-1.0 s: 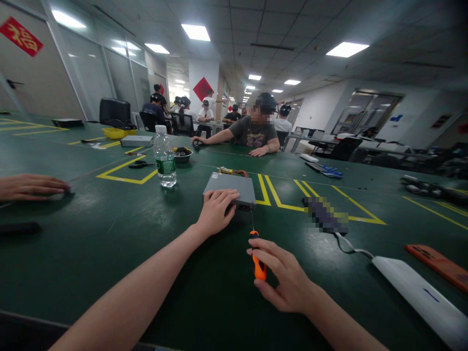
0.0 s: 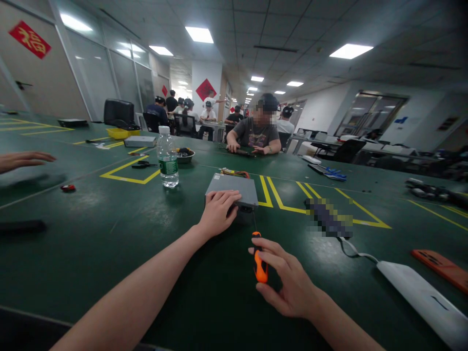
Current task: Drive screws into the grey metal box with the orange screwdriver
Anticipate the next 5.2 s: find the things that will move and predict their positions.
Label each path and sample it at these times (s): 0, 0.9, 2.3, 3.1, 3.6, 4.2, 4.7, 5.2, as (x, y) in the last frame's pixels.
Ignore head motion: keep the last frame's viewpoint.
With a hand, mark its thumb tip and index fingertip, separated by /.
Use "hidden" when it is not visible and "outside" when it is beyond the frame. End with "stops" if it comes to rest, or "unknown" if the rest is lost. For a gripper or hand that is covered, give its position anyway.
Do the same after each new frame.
orange and black screwdriver: (258, 250) (255, 249) (261, 248) (266, 244) (268, 245) (271, 244) (267, 248) (266, 249)
right hand: (260, 286)/(255, 256) (255, 283)/(254, 260) (257, 277)/(252, 262) (265, 259)/(259, 252) (267, 256)/(261, 255) (267, 254)/(264, 256) (262, 257)/(256, 258) (260, 258)/(253, 255)

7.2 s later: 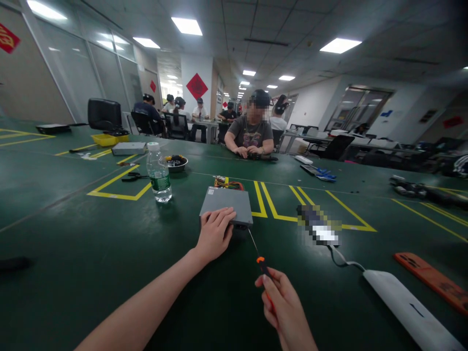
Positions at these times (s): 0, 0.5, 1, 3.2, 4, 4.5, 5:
orange and black screwdriver: (265, 276) (260, 274) (260, 274) hidden (231, 271) stops
left hand: (231, 226)/(237, 216) (231, 226)/(237, 215) (231, 226)/(237, 216) (233, 232)/(237, 232) (231, 226)/(236, 214) stops
right hand: (264, 271)/(263, 271) (257, 262)/(250, 278) (258, 262)/(253, 274) unknown

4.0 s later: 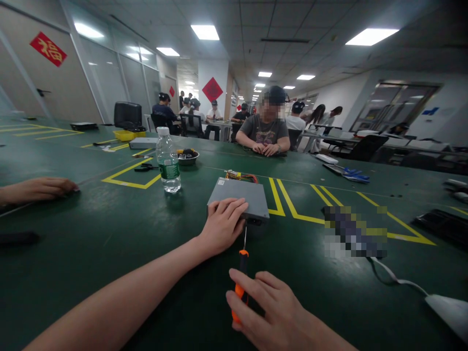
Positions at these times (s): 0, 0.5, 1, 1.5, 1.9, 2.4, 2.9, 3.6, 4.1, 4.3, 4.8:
orange and black screwdriver: (241, 271) (242, 273) (243, 274) (248, 274) (245, 274) (246, 275) (251, 275) (251, 274) (258, 275) (254, 272) (252, 277)
right hand: (240, 318)/(231, 302) (241, 319)/(235, 299) (237, 324)/(234, 298) (243, 318)/(241, 296) (240, 326)/(232, 288) (239, 323)/(236, 292) (241, 327)/(241, 291) (248, 326)/(243, 291) (252, 323)/(252, 289) (253, 322)/(243, 283) (251, 324)/(243, 284)

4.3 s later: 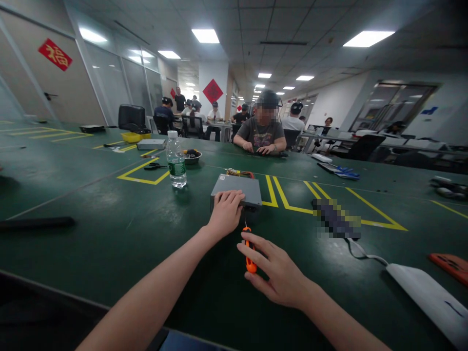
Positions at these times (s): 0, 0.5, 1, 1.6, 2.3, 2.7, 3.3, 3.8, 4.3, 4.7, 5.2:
orange and black screwdriver: (249, 242) (247, 245) (272, 248) (273, 245) (268, 250) (263, 252) (264, 251) (262, 249) (264, 250) (262, 249) (255, 250)
right hand: (247, 274)/(240, 249) (246, 275)/(240, 249) (272, 272)/(265, 255) (276, 263)/(268, 250) (266, 273)/(258, 261) (258, 277)/(254, 266) (261, 273)/(255, 259) (256, 277)/(254, 259) (258, 274)/(258, 260) (254, 283)/(252, 256) (252, 281)/(246, 259)

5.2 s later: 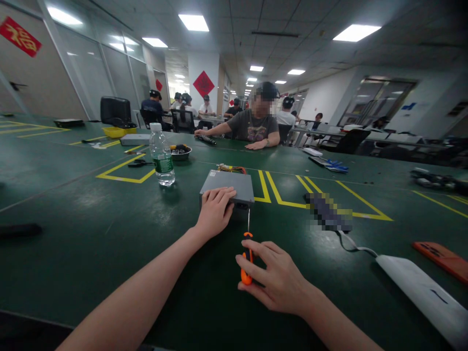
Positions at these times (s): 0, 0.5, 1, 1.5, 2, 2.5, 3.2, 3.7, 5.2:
right hand: (244, 284)/(238, 260) (244, 282)/(237, 260) (247, 283)/(237, 258) (248, 285)/(240, 258) (246, 287)/(239, 257) (248, 284)/(240, 255) (246, 283)/(243, 259) (243, 284)/(249, 262) (242, 273)/(235, 257)

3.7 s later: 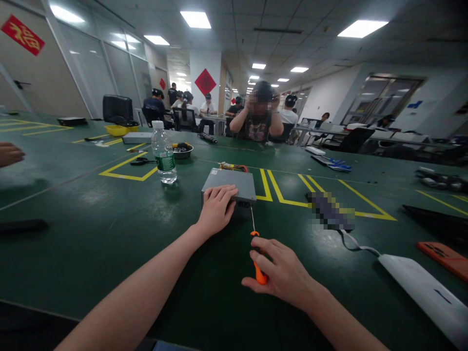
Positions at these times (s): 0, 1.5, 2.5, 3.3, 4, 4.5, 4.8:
orange and black screwdriver: (257, 249) (246, 246) (238, 244) (231, 244) (237, 242) (234, 244) (232, 245)
right hand: (244, 281)/(250, 260) (244, 270)/(236, 255) (230, 280)/(230, 252) (230, 278)/(222, 255) (233, 276)/(230, 255) (229, 278)/(227, 259) (228, 277)/(221, 254)

